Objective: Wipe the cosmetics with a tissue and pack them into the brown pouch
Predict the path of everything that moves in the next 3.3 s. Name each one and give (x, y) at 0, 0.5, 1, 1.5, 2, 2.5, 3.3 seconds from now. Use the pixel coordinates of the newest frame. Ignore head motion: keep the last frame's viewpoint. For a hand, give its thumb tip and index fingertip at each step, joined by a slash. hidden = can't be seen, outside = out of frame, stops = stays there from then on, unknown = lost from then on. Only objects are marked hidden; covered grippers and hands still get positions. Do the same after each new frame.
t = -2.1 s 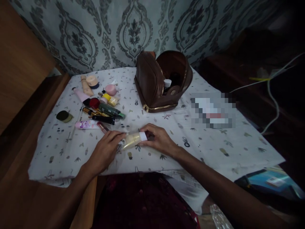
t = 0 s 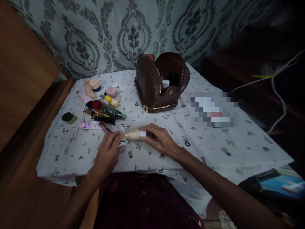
white tissue: (122, 142) (138, 143) (124, 137) (133, 141) (132, 138) (123, 121) (129, 126)
cream tube with white cap: (134, 135) (140, 135) (134, 132) (139, 134) (141, 132) (136, 120) (143, 113)
left hand: (117, 142)/(125, 133) (133, 141)/(141, 132) (120, 137)/(127, 129) (126, 142)/(137, 133) (123, 138)/(136, 129) (126, 116)/(123, 113) (136, 126)/(136, 114)
right hand: (142, 138)/(138, 130) (141, 139)/(137, 131) (145, 132)/(142, 130) (141, 140)/(139, 131) (147, 126)/(142, 125) (141, 131)/(138, 122) (146, 103)/(147, 108)

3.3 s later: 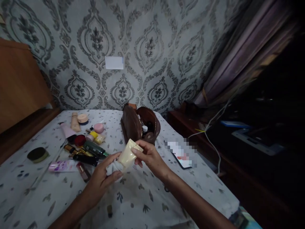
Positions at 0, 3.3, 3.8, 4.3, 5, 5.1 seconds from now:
cream tube with white cap: (128, 156) (153, 127) stops
right hand: (131, 148)/(131, 151) (156, 122)/(151, 124) (157, 127)/(155, 125) (157, 128)/(153, 126) (159, 129)/(154, 125) (156, 134)/(150, 130)

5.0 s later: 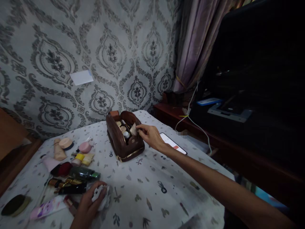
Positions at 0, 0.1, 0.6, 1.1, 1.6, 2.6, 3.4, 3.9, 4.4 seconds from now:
white tissue: (101, 195) (101, 195) (101, 195) (100, 195) (99, 196) (101, 198) (102, 195) (73, 166) hidden
left hand: (106, 188)/(106, 187) (106, 188)/(106, 187) (107, 186)/(106, 188) (106, 187)/(106, 188) (105, 187)/(106, 189) (104, 190)/(106, 190) (105, 186)/(107, 189) (77, 165)/(80, 161) unknown
right hand: (139, 132)/(134, 129) (137, 138)/(132, 135) (135, 142)/(128, 136) (138, 135)/(127, 130) (136, 135)/(128, 130) (129, 132)/(125, 133) (124, 125)/(127, 127) (94, 164)/(90, 168) (101, 169)/(95, 170)

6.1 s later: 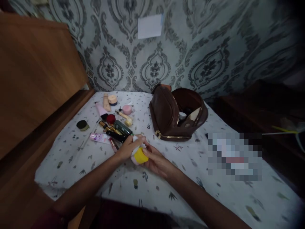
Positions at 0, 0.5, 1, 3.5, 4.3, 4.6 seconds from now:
white tissue: (135, 148) (136, 143) (136, 145) hidden (146, 141) (140, 141)
bright yellow jar: (140, 156) (143, 145) (141, 152) (148, 142) (147, 148) (145, 144)
left hand: (147, 137)/(145, 145) (145, 133)/(143, 140) (145, 135)/(142, 139) unknown
right hand: (142, 149)/(136, 137) (143, 148)/(142, 138) (138, 158)/(138, 145) (143, 147)/(145, 137) (144, 150)/(144, 145) (142, 150)/(143, 140)

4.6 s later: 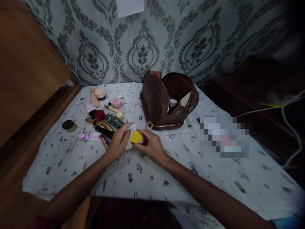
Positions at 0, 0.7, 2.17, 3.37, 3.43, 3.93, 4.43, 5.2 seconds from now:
white tissue: (130, 135) (139, 131) hidden hidden hidden hidden hidden hidden
bright yellow jar: (136, 137) (143, 137) (196, 69) hidden hidden hidden hidden (170, 105)
left hand: (130, 131)/(134, 126) (137, 137)/(142, 129) (159, 107)/(170, 103) (159, 110)/(170, 105) (159, 110)/(170, 104) (159, 111)/(170, 104) (158, 112)/(169, 105) (156, 113)/(172, 102)
right hand: (133, 143)/(134, 133) (138, 139)/(141, 137) (185, 77)/(191, 69) (170, 110)/(173, 110) (170, 110)/(172, 111) (168, 112)/(165, 112) (166, 112)/(167, 113) (184, 104)/(180, 108)

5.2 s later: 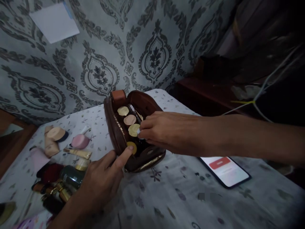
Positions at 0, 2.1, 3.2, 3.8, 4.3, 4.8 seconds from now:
small pale yellow jar: (82, 164) (82, 164) (80, 162) (84, 163) outside (79, 224)
left hand: (117, 163)/(131, 145) outside outside outside outside outside
right hand: (150, 139)/(147, 144) (117, 126)/(123, 126) (86, 168)/(76, 163) (81, 172)/(83, 159) outside/(55, 227) outside

